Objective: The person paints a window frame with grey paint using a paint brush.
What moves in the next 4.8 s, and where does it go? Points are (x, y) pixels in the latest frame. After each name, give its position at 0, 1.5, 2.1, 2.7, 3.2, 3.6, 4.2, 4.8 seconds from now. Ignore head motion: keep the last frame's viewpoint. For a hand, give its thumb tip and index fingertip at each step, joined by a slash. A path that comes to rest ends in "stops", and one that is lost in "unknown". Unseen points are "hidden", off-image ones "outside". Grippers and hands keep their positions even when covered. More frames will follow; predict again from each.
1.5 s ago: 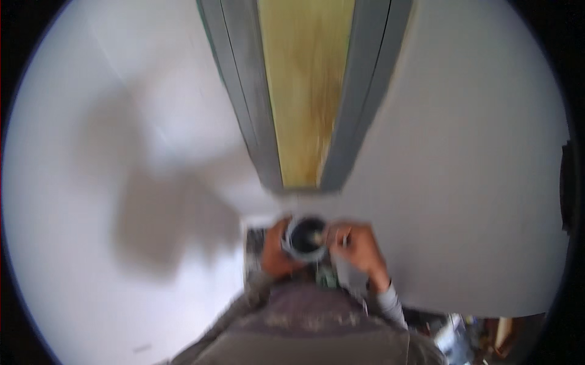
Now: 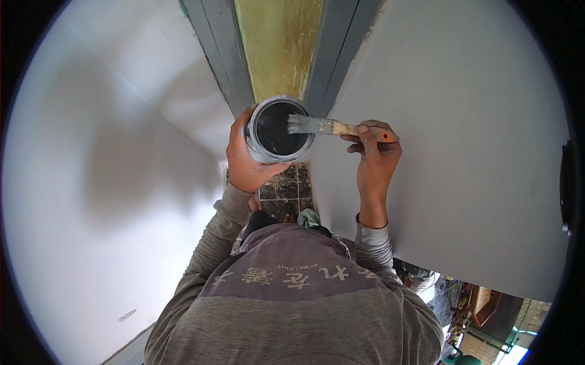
paint can: (281, 130) (222, 9) outside outside (122, 46) (123, 39) (129, 48) (123, 57)
paint brush: (340, 129) outside outside hidden hidden hidden hidden hidden
left hand: (291, 159)/(253, 109) (233, 44)/outside (210, 28)/outside (178, 1)/outside (148, 58)/(105, 40) (149, 55)/(102, 34) (151, 65)/(103, 51) (144, 73)/(93, 64)
right hand: (360, 124)/(359, 122) outside outside unknown

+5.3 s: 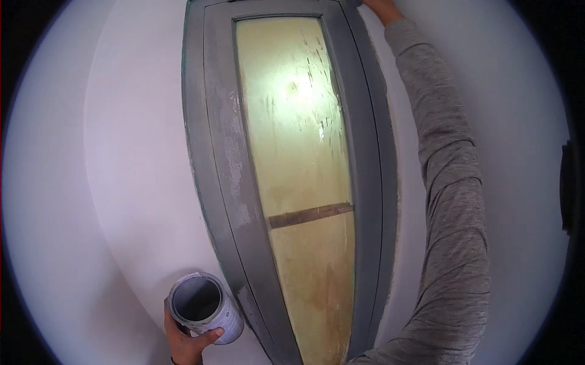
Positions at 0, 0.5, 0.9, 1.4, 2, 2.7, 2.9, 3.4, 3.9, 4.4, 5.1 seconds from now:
left hand: (220, 330)/(182, 291) (217, 329)/(180, 296) (215, 328)/(180, 295) (214, 329)/(180, 294) (213, 321)/(184, 292) (210, 318)/(184, 292) (209, 319)/(184, 292) (208, 318)/(183, 291) (209, 315)/(185, 292) (210, 313)/(186, 290) (213, 318)/(184, 295)
right hand: outside outside outside outside outside outside outside (203, 10)/(209, 3) outside outside outside

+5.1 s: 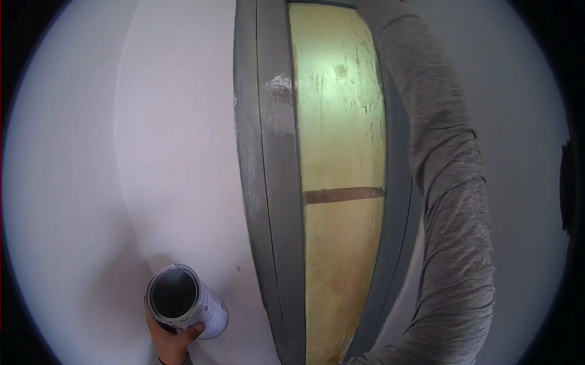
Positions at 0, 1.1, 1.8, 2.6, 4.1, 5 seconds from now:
paint can: (185, 300) (193, 307) (267, 355) outside outside outside
paint brush: hidden hidden (319, 354) outside (316, 357) hidden
left hand: (197, 324)/(160, 289) (210, 332)/(168, 291) outside/(244, 337) outside/(264, 351) outside/(240, 359) outside/(217, 352)
right hand: outside outside (335, 347)/(332, 341) outside (322, 353)/(320, 346) outside

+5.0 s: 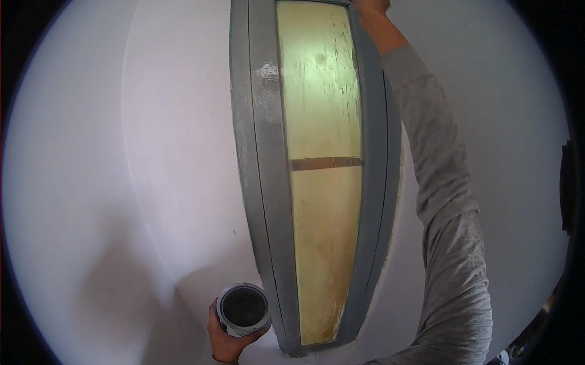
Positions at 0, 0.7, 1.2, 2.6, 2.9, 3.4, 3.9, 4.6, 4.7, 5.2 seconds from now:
paint can: (244, 309) (231, 308) (228, 309) (217, 308) (221, 308) (219, 309) (213, 308) (222, 310) stops
left hand: (263, 332)/(227, 298) (251, 328)/(212, 300) (248, 328)/(208, 303) (235, 323)/(199, 301) (240, 323)/(203, 301) (236, 322)/(200, 302) (228, 322)/(194, 301) (239, 325)/(204, 303) stops

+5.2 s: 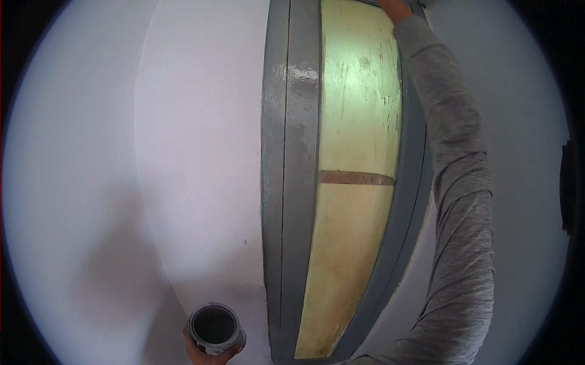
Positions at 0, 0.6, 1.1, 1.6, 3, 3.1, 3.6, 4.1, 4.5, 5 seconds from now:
paint can: (216, 328) (216, 326) (214, 322) (223, 318) (218, 319) (218, 319) (221, 317) (213, 319) (221, 317) (226, 313)
left hand: (236, 347)/(196, 319) (234, 343)/(196, 318) (232, 338)/(195, 314) (242, 334)/(204, 309) (236, 334)/(198, 311) (235, 334)/(198, 312) (237, 334)/(200, 310) (231, 336)/(192, 313) (238, 335)/(200, 312) (243, 332)/(204, 308)
right hand: outside outside outside outside outside outside outside outside outside (407, 1)/(412, 4)

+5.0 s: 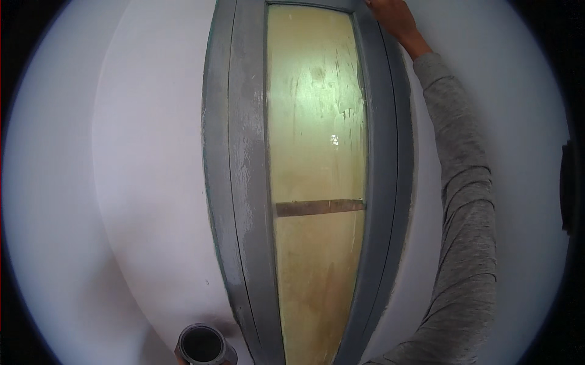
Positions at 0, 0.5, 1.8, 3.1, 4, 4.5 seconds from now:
paint can: (206, 346) (210, 346) (193, 357) (193, 349) stops
left hand: (225, 364)/(184, 341) (230, 364)/(191, 341) outside/(173, 351) (211, 363)/(173, 344) outside/(171, 346) outside/(173, 346)
right hand: outside/(372, 2) outside/(377, 1) outside outside outside (370, 0)/(373, 3)

